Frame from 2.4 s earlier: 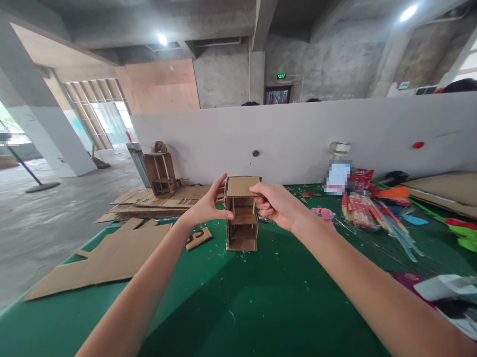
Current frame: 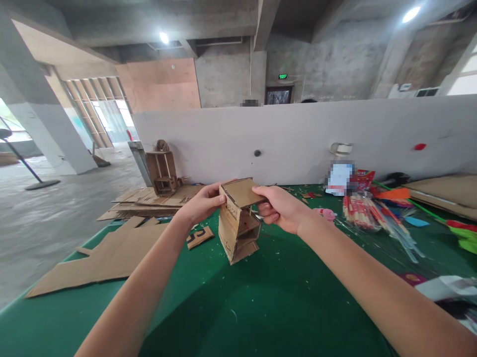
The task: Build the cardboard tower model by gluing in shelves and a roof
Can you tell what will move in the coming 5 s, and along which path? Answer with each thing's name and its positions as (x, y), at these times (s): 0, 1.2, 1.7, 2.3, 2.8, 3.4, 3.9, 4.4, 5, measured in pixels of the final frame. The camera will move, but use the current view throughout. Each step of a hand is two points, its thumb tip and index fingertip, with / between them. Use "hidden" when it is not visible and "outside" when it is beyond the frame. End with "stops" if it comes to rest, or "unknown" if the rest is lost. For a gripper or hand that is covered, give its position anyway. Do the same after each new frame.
cardboard tower model with shelves: (239, 220) (242, 216) (240, 220) (240, 221) (247, 215) (242, 178) (250, 187) (261, 203) (255, 212)
left hand: (226, 198)/(237, 183) (227, 186)/(225, 173) (233, 206)/(238, 182) (220, 193)/(225, 182) (212, 192)/(219, 180) (213, 181)/(205, 171) (208, 178)/(213, 191) (231, 201)/(234, 221) (233, 209)/(239, 195)
right hand: (252, 189)/(256, 195) (246, 197)/(258, 206) (257, 198)/(254, 183) (248, 203)/(247, 196) (251, 197)/(249, 193) (270, 189)/(262, 194) (274, 199)/(278, 188) (284, 193)/(274, 173) (271, 198)/(262, 176)

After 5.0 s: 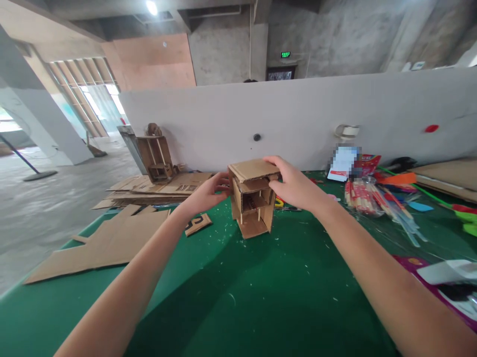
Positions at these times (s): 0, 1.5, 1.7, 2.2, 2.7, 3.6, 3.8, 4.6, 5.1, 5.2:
small pink hot glue gun: (329, 203) (329, 203) (329, 203) (329, 203) (329, 203) (322, 200) (333, 196) (277, 227) (269, 228) (268, 228)
left hand: (230, 195)/(237, 181) (236, 192)/(248, 165) (240, 194)/(251, 171) (252, 198)/(250, 171) (251, 198)/(250, 172) (253, 200)/(251, 173) (254, 201)/(250, 172) (247, 184)/(250, 172) stops
right hand: (270, 183)/(261, 159) (245, 249)/(238, 226) (244, 249)/(238, 226) (244, 247)/(239, 225) (304, 240)/(333, 251) (319, 211)/(323, 211) (319, 206)/(319, 203) (273, 239)/(277, 246) (265, 242)/(274, 250) (265, 243)/(275, 251)

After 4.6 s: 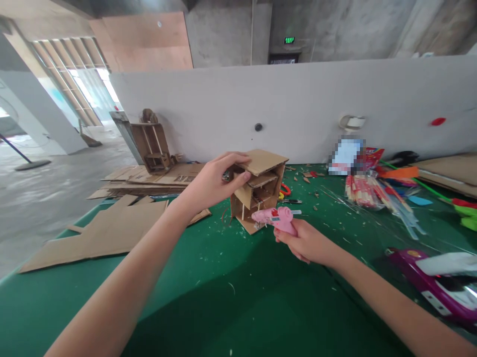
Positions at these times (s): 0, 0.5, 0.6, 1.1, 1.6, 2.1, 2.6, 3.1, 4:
small pink hot glue gun: (278, 218) (269, 219) (268, 220) (269, 220) (271, 219) (270, 218) (271, 218) (266, 222) (266, 217)
left hand: (249, 174)/(252, 161) (249, 178)/(252, 163) (248, 177)/(252, 163) (233, 190)/(249, 153) (232, 217)/(236, 214) (243, 210)/(242, 212) stops
right hand: (273, 231)/(277, 238) (265, 233)/(274, 241) (265, 234)/(275, 242) (266, 234)/(275, 244) (267, 233)/(277, 244) (266, 230)/(273, 240) (267, 231)/(276, 242) (263, 234)/(274, 244) (263, 229)/(276, 242)

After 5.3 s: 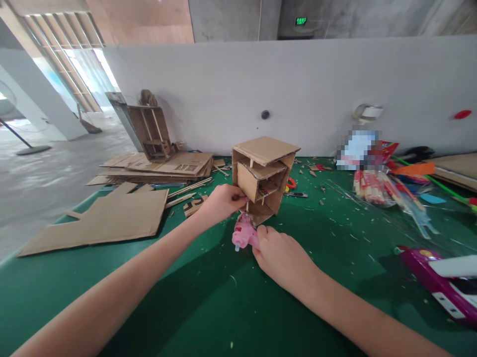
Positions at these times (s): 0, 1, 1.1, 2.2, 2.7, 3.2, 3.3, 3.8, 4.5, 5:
small pink hot glue gun: (244, 233) (247, 234) (247, 233) (274, 213) (278, 215) (288, 211) (286, 212) (283, 212) stops
left hand: (246, 199)/(239, 209) (244, 200)/(242, 208) (244, 200)/(242, 209) (243, 200)/(242, 209) (244, 199)/(242, 209) (245, 200)/(243, 208) (242, 201)/(241, 207) (237, 195)/(234, 198) (237, 199)/(232, 204) (238, 199)/(233, 204)
right hand: (259, 243)/(259, 241) (262, 244)/(260, 244) (262, 244)/(260, 243) (268, 229)/(282, 241) (271, 227)/(281, 243) (280, 223)/(285, 235) (279, 223)/(281, 233) (276, 223)/(287, 239) (276, 220)/(288, 240) (273, 220)/(284, 236)

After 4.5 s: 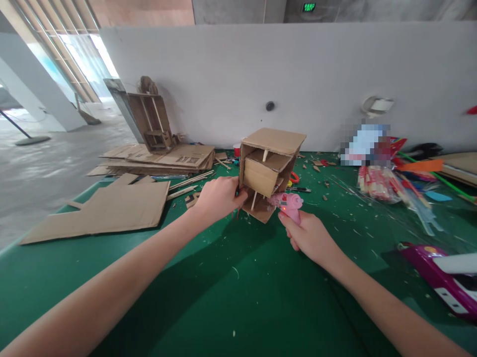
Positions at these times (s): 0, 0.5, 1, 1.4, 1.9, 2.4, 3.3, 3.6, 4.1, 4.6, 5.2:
left hand: (240, 192)/(235, 197) (241, 192)/(236, 198) (242, 192)/(236, 196) (241, 193)/(235, 197) (241, 193)/(236, 196) (240, 193)/(236, 197) (241, 193)/(235, 198) (241, 193)/(236, 197) (245, 196)/(235, 205) stops

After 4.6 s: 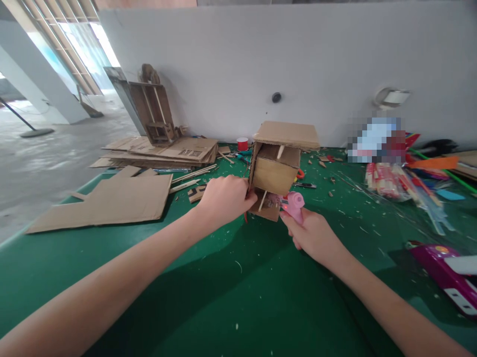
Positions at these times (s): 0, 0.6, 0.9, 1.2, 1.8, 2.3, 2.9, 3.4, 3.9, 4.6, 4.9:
small pink hot glue gun: (291, 203) (298, 202) (298, 203) (297, 203) (297, 203) (300, 203) (302, 201) (301, 200) (301, 203) (295, 208) (295, 208)
right hand: (280, 214)/(292, 229) (286, 212)/(300, 232) (286, 212)/(301, 233) (285, 212)/(299, 234) (285, 213)/(298, 232) (286, 212)/(302, 231) (290, 212)/(307, 230) (290, 211)/(305, 230) (289, 215)/(310, 232) (286, 218)/(303, 232) (287, 219)/(303, 235)

